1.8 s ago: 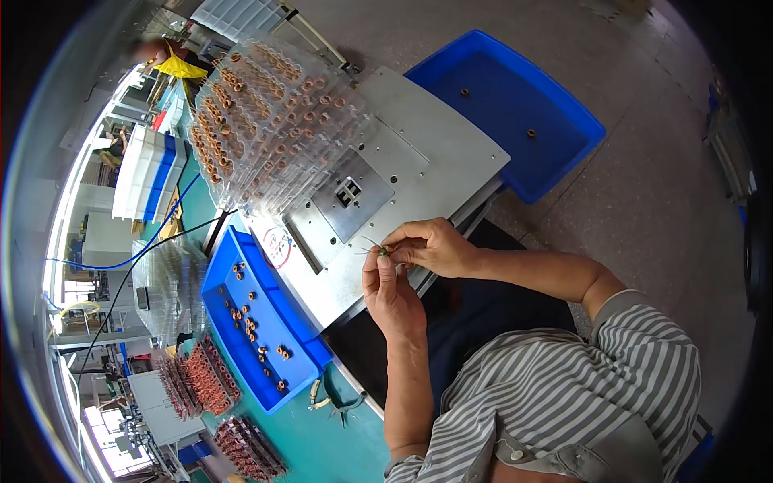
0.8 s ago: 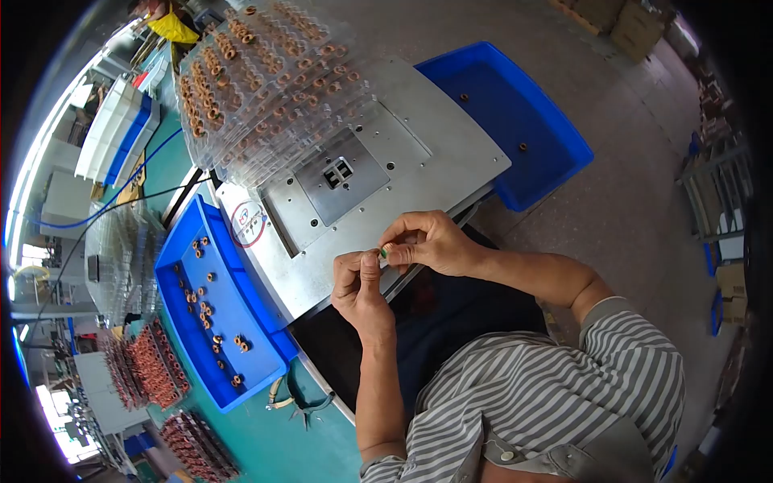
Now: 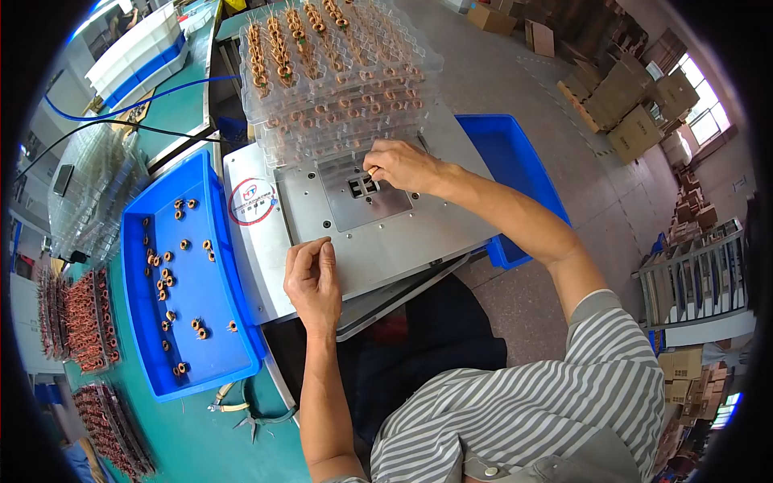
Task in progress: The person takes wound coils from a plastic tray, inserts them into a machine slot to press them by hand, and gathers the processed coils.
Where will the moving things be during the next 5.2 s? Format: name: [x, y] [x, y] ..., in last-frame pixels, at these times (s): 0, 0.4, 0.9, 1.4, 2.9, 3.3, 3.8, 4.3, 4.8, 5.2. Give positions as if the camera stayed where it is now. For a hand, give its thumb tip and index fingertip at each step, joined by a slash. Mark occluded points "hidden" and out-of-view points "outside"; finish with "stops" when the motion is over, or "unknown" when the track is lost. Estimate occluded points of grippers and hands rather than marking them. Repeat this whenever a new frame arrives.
copper wound ring coil: [372, 173] [371, 174] [360, 182] [359, 184] [347, 161] [366, 174] [367, 176] [362, 176] stops
left hand: [327, 246]/[327, 242] [327, 245]/[327, 241] [328, 245]/[328, 241] [344, 175]/[343, 168] [333, 153]/[345, 147] [358, 169]/[363, 164] [366, 175]/[364, 172] [353, 171]/[357, 175] stops
right hand: [372, 175]/[369, 169] [371, 177]/[372, 171] [361, 185]/[359, 179] [365, 185]/[364, 183] [353, 162]/[351, 158] [374, 175]/[370, 175] [374, 174]/[370, 174] [366, 180]/[363, 175] [366, 188]/[366, 182] [367, 178]/[367, 177]

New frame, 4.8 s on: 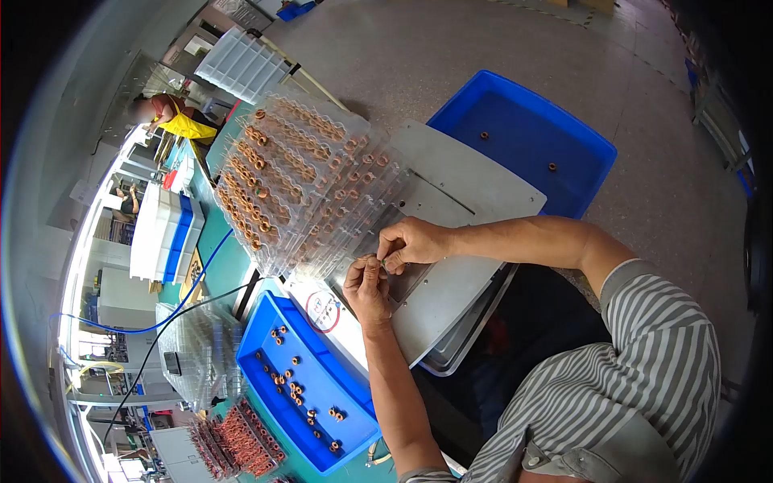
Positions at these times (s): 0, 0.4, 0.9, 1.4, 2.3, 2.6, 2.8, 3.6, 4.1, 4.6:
copper wound ring coil: [380, 262] [382, 261] [387, 235] [388, 236] [386, 239] [382, 241] [384, 243] [386, 256] [372, 268] [356, 282]
copper wound ring coil: hidden hidden hidden hidden hidden hidden hidden hidden [263, 196] [305, 251]
left hand: [372, 258]/[374, 258] [372, 259]/[377, 258] [344, 259]/[353, 259] [344, 259]/[352, 259] [346, 258]/[354, 255] [347, 258]/[354, 255] [347, 257]/[355, 254] [355, 257]/[356, 257] [391, 252]/[386, 248] [329, 266]/[346, 257]
right hand: [387, 267]/[385, 261] [383, 258]/[384, 255] [387, 239]/[381, 231] [389, 240]/[383, 235] [387, 242]/[381, 236] [386, 244]/[378, 243] [389, 246]/[381, 245] [395, 256]/[389, 254] [256, 194]/[259, 182] [301, 243]/[307, 240]

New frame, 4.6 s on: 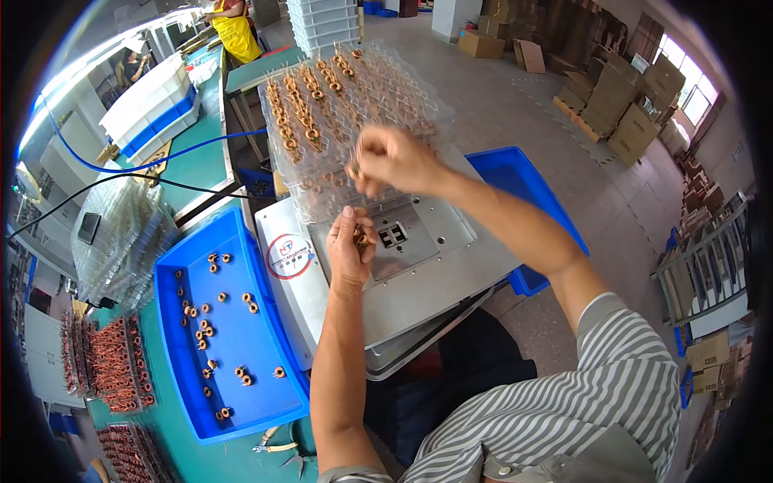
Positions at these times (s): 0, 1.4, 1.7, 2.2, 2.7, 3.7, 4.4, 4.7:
copper wound ring coil: [354, 173] [403, 218] [402, 218] [402, 217] [404, 219] [399, 218] [396, 220] [386, 234]
right hand: [358, 163]/[363, 165] [402, 225]/[401, 218] [401, 222]/[397, 215] [403, 223]/[398, 216] [403, 223]/[398, 218] [401, 221]/[396, 217] [402, 225]/[394, 223] [399, 234]/[390, 233]

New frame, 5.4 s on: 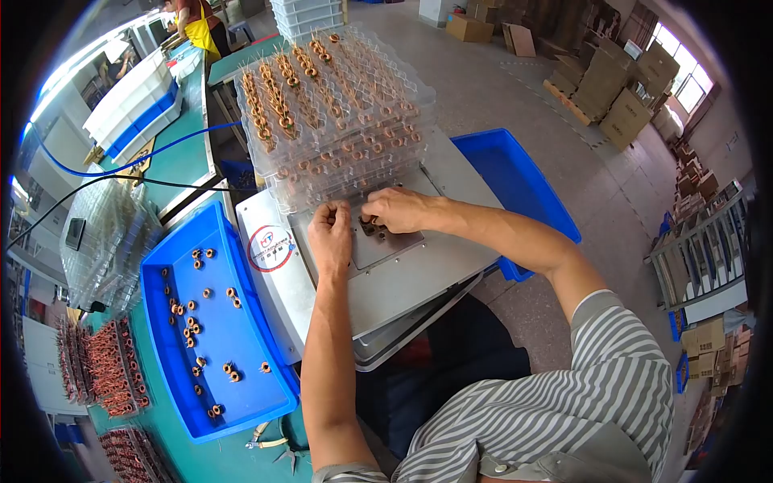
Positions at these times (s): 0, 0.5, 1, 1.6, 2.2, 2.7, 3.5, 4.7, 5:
copper wound ring coil: [368, 222] hidden hidden [344, 203] [342, 204] [342, 202] [337, 203] [363, 208] [367, 214]
copper wound ring coil: hidden [285, 124] [281, 113] [384, 197] [374, 206] [377, 206] [370, 227] hidden hidden
left hand: [344, 202]/[346, 207] [377, 222]/[368, 212] [343, 200]/[341, 197] [351, 206]/[345, 194] [349, 207]/[342, 195] [350, 205]/[343, 194] [346, 207]/[341, 197] [357, 211]/[359, 206] [362, 213]/[362, 214]
right hand: [379, 223]/[371, 219] [283, 117]/[295, 111] [280, 107]/[286, 102] [388, 197]/[385, 188] [375, 211]/[369, 205] [377, 211]/[372, 205] [376, 228]/[373, 224] [367, 218]/[358, 193] [372, 221]/[367, 209]

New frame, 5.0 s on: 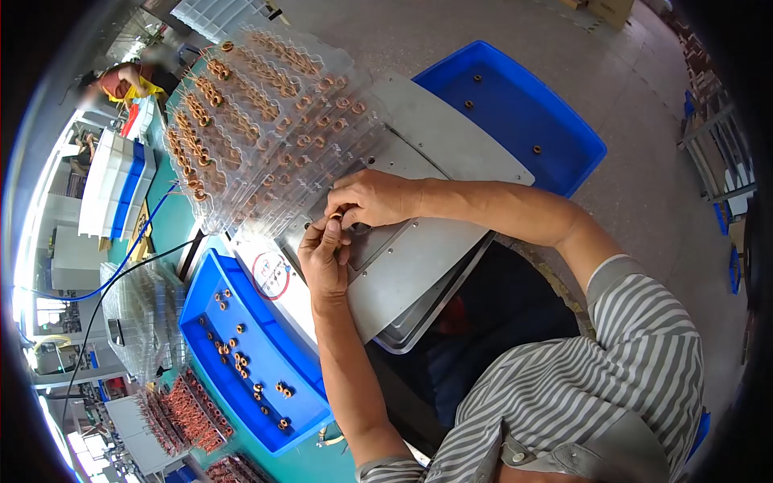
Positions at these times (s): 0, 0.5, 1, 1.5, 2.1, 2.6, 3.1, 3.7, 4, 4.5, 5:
copper wound ring coil: hidden hidden hidden [340, 221] [337, 229] [316, 237] [315, 236] [317, 237] [317, 237] [330, 222] [328, 227]
copper wound ring coil: [227, 47] [227, 47] [227, 47] [216, 64] [232, 35] [346, 187] [348, 195] [351, 215] [353, 219] hidden hidden
left hand: [332, 219]/[335, 216] [328, 224]/[334, 214] [325, 213]/[334, 213] [323, 206]/[332, 207] [325, 209]/[334, 204] [297, 210]/[310, 208] [299, 210]/[312, 209] [300, 209]/[313, 210] [298, 208]/[313, 211] [345, 213]/[336, 217] [354, 216]/[348, 211]
right hand: [343, 226]/[334, 214] [345, 224]/[340, 212] [340, 216]/[335, 207] [213, 72]/[226, 57] [218, 40]/[224, 32] [344, 204]/[337, 194] [351, 205]/[342, 199] [357, 213]/[352, 213] [359, 216]/[356, 214] [302, 205]/[302, 197] [212, 71]/[221, 59]

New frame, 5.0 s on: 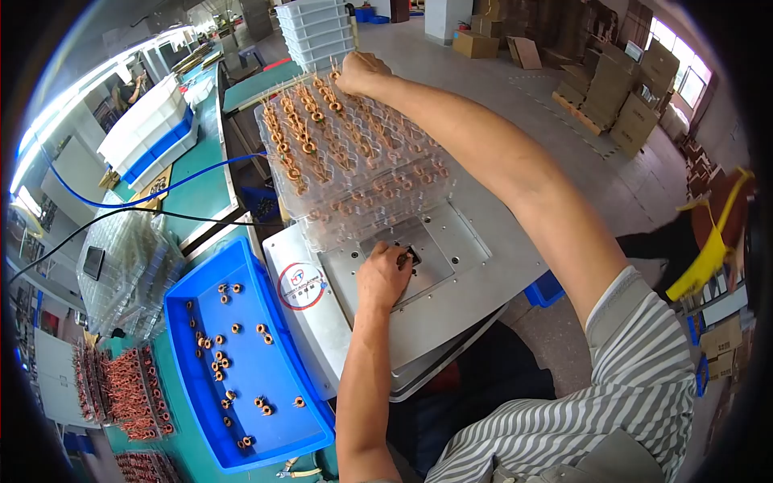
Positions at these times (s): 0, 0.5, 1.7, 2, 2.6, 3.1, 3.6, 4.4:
copper wound ring coil: [337, 77] [356, 71] [421, 236] [426, 238] [430, 251] [423, 237] [407, 242] hidden
left hand: [407, 258]/[403, 252] [384, 250]/[386, 237] [399, 240]/[402, 235] [403, 244]/[408, 242] [415, 263]/[419, 259] [387, 237]/[389, 236] [375, 234]/[380, 233] [376, 244]/[379, 243]
right hand: [342, 81]/[350, 76] [341, 63]/[355, 48] [419, 238]/[419, 233] [423, 244]/[423, 236] [434, 252]/[430, 247] [423, 242]/[422, 233] [411, 247]/[405, 240] [405, 243]/[396, 240]

